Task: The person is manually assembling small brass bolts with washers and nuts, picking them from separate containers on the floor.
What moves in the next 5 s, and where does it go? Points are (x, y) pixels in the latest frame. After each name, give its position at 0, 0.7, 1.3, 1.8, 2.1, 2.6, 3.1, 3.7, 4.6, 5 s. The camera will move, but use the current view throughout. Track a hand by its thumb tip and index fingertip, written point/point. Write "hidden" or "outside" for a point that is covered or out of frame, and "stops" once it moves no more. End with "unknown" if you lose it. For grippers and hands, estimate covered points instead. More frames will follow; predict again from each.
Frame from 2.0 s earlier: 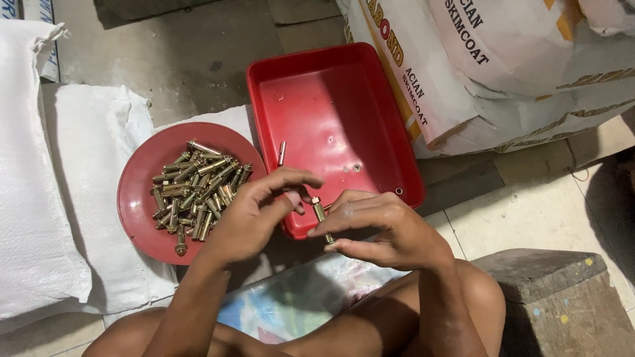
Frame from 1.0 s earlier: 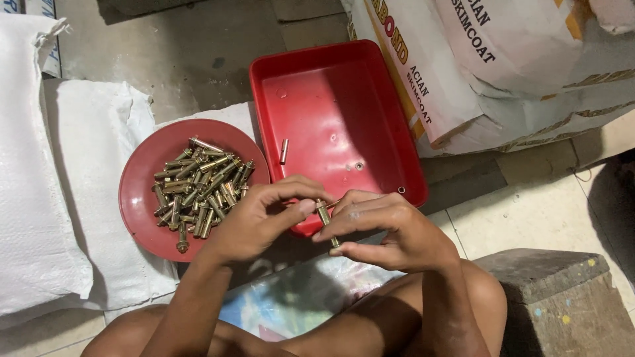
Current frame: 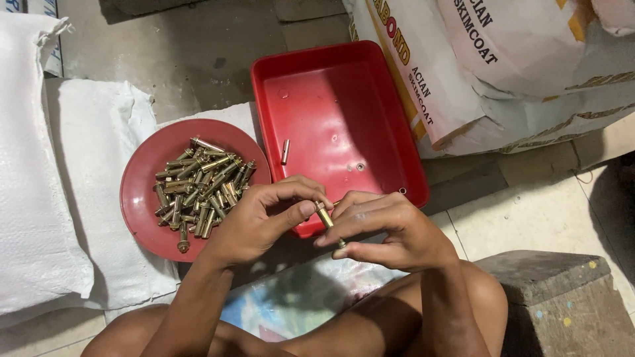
brass anchor bolt: (328, 222) (185, 163) hidden hidden hidden hidden hidden hidden hidden hidden
threaded brass bolt: (336, 207) (336, 207) (339, 201) (413, 152) (413, 158) (357, 200) (347, 202) (359, 184) (333, 225) (330, 211)
brass anchor sleeve: (286, 152) (286, 152) (286, 152) (295, 161) (302, 167) (316, 181) (299, 186) (318, 197) (334, 229) (332, 215)
left hand: (314, 207)/(326, 210) (181, 168)/(184, 158) (296, 212)/(301, 186) (288, 155)/(285, 139) (302, 151)/(303, 142) (298, 176)/(308, 160) (281, 182)/(291, 170) (305, 203)/(301, 190) (329, 225)/(340, 229) (325, 226)/(334, 225)
right hand: (334, 252)/(323, 245) (349, 218)/(339, 171) (349, 204)/(344, 194) (422, 162)/(419, 154) (431, 161)/(421, 155) (371, 205)/(370, 189) (354, 212)/(357, 201) (374, 186)/(379, 168) (330, 251)/(330, 196) (345, 243)/(328, 195)

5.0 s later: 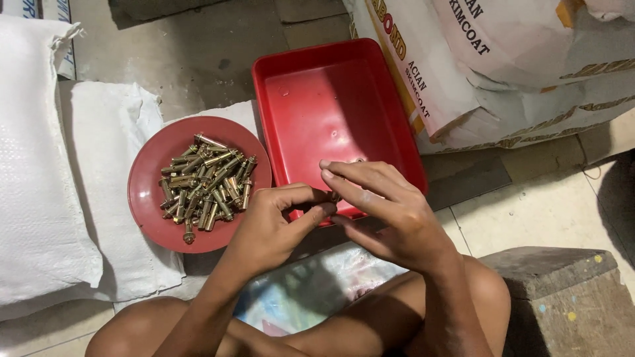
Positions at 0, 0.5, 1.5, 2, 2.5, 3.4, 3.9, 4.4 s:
threaded brass bolt: (328, 198) (323, 179) (321, 180) (326, 179) (327, 183) (335, 189) stops
brass anchor sleeve: (328, 198) (325, 177) (324, 179) (328, 179) (330, 181) (336, 189) stops
small hex nut: hidden hidden (337, 174) (343, 174) (345, 175) (352, 185) (353, 186) (352, 190)
left hand: (323, 212)/(332, 211) (313, 195)/(319, 184) (306, 194)/(314, 184) (313, 193)/(318, 183) (314, 195)/(321, 186) (320, 201)/(325, 193) stops
right hand: (342, 227)/(324, 179) (408, 187)/(412, 178) (342, 180)/(336, 167) (346, 180)/(343, 170) (345, 182)/(351, 184) (358, 198)/(350, 175) (369, 169)/(367, 197) (350, 183)/(352, 205)

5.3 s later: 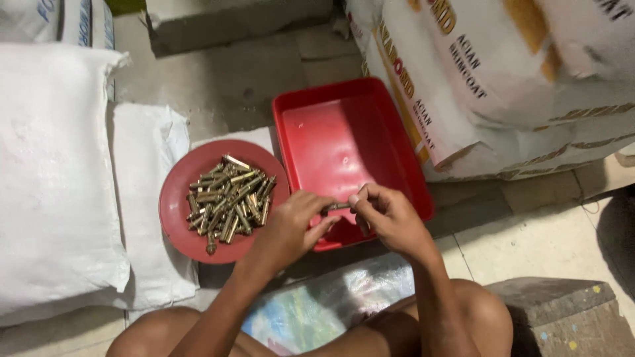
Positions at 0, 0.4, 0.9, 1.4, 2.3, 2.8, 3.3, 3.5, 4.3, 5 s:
threaded brass bolt: (338, 206) (341, 204) (336, 202) (333, 202) (335, 207) (335, 204) (334, 201) (333, 196) (328, 176) (315, 179)
brass anchor sleeve: (339, 206) (342, 204) (337, 202) (334, 202) (336, 207) (336, 204) (335, 200) (335, 195) (348, 177) (331, 163)
small hex nut: hidden hidden (348, 197) (344, 198) hidden hidden hidden hidden (315, 159) (315, 159)
left hand: (333, 220)/(334, 204) (331, 215)/(338, 213) (325, 211)/(332, 208) (320, 212)/(328, 207) (320, 215)/(332, 210) (322, 212)/(333, 210) (328, 211)/(335, 203) (329, 206)/(334, 192) (324, 186)/(333, 168) (310, 188)/(308, 180)
right hand: (354, 203)/(355, 216) (358, 205)/(348, 196) (352, 210)/(347, 185) (346, 208)/(341, 196) (350, 204)/(341, 197) (349, 210)/(341, 196) (346, 201)/(342, 185) (348, 194)/(345, 184) (363, 181)/(360, 174) (338, 174)/(337, 165)

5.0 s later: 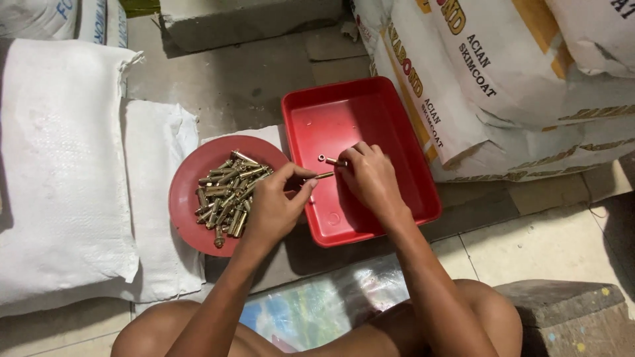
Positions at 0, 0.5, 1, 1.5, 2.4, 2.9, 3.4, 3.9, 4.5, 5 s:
threaded brass bolt: (320, 177) (325, 179) (329, 185) (347, 175) (345, 110) stops
brass anchor sleeve: (335, 162) (349, 175) (349, 183) (350, 174) (345, 110) stops
brass anchor bolt: hidden hidden hidden hidden hidden (263, 187) (332, 193) (328, 185) (336, 197) (334, 197)
left hand: (316, 185)/(314, 177) (313, 182)/(313, 174) (318, 187)/(318, 178) (333, 187)/(338, 154) (244, 196)/(236, 175) (258, 197)/(259, 175) (326, 203)/(331, 191) (326, 184)/(341, 183) (335, 203)/(344, 203) (333, 202)/(341, 202)
right hand: (343, 172)/(342, 163) (360, 177)/(354, 169) (361, 181)/(357, 174) (354, 176)/(359, 159) (265, 181)/(257, 176) (281, 194)/(271, 183) (345, 195)/(337, 188) (332, 202)/(337, 193) (349, 198)/(343, 187) (352, 196)/(347, 181)

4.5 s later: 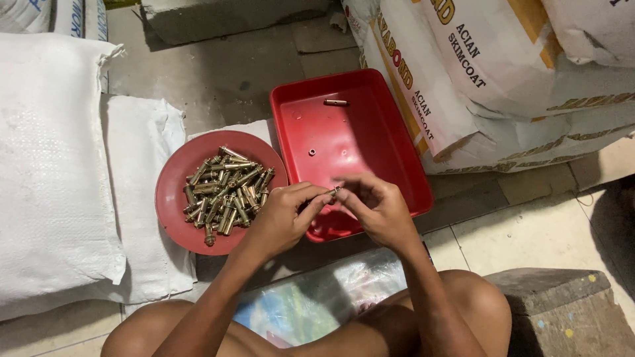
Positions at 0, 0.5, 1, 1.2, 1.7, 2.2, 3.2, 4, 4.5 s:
left hand: (324, 200)/(334, 200) (322, 200)/(331, 199) (323, 198)/(331, 199) (323, 198)/(333, 198) (326, 197)/(333, 197) (322, 193)/(328, 174) (325, 191)/(328, 182) (324, 192)/(326, 186) (323, 196)/(328, 188)
right hand: (339, 195)/(332, 183) (341, 193)/(336, 177) (335, 202)/(334, 166) (340, 197)/(335, 179) (340, 193)/(333, 191) (346, 188)/(339, 183) (350, 181)/(339, 186) (348, 182)/(339, 172) (342, 190)/(343, 155)

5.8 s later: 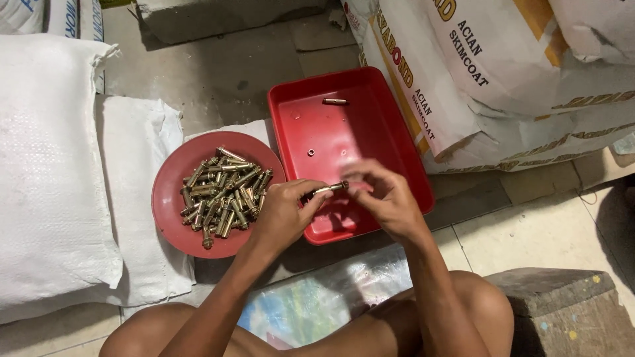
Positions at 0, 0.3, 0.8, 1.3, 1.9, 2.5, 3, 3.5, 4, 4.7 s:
brass anchor bolt: (326, 189) (325, 191) (317, 190) (341, 177) (326, 162) stops
small brass washer: (344, 185) (348, 190) (354, 196) (360, 203) (360, 203) (360, 203) (360, 203) hidden hidden hidden
small hex nut: (347, 184) hidden hidden hidden hidden (415, 205) (415, 205) (415, 205) (415, 205) hidden
left hand: (324, 196)/(329, 191) (324, 197)/(328, 193) (323, 194)/(331, 185) (320, 181)/(331, 172) (314, 177)/(281, 117) (215, 212)/(217, 193) (213, 189)/(216, 174) (338, 211)/(339, 193) (333, 202)/(335, 193) (326, 195)/(317, 234)
right hand: (345, 191)/(340, 171) (347, 187)/(342, 170) (342, 203)/(336, 183) (364, 181)/(364, 169) (359, 186)/(412, 114) (254, 226)/(251, 207) (248, 211)/(246, 200) (351, 199)/(343, 191) (352, 192)/(347, 179) (341, 209)/(339, 186)

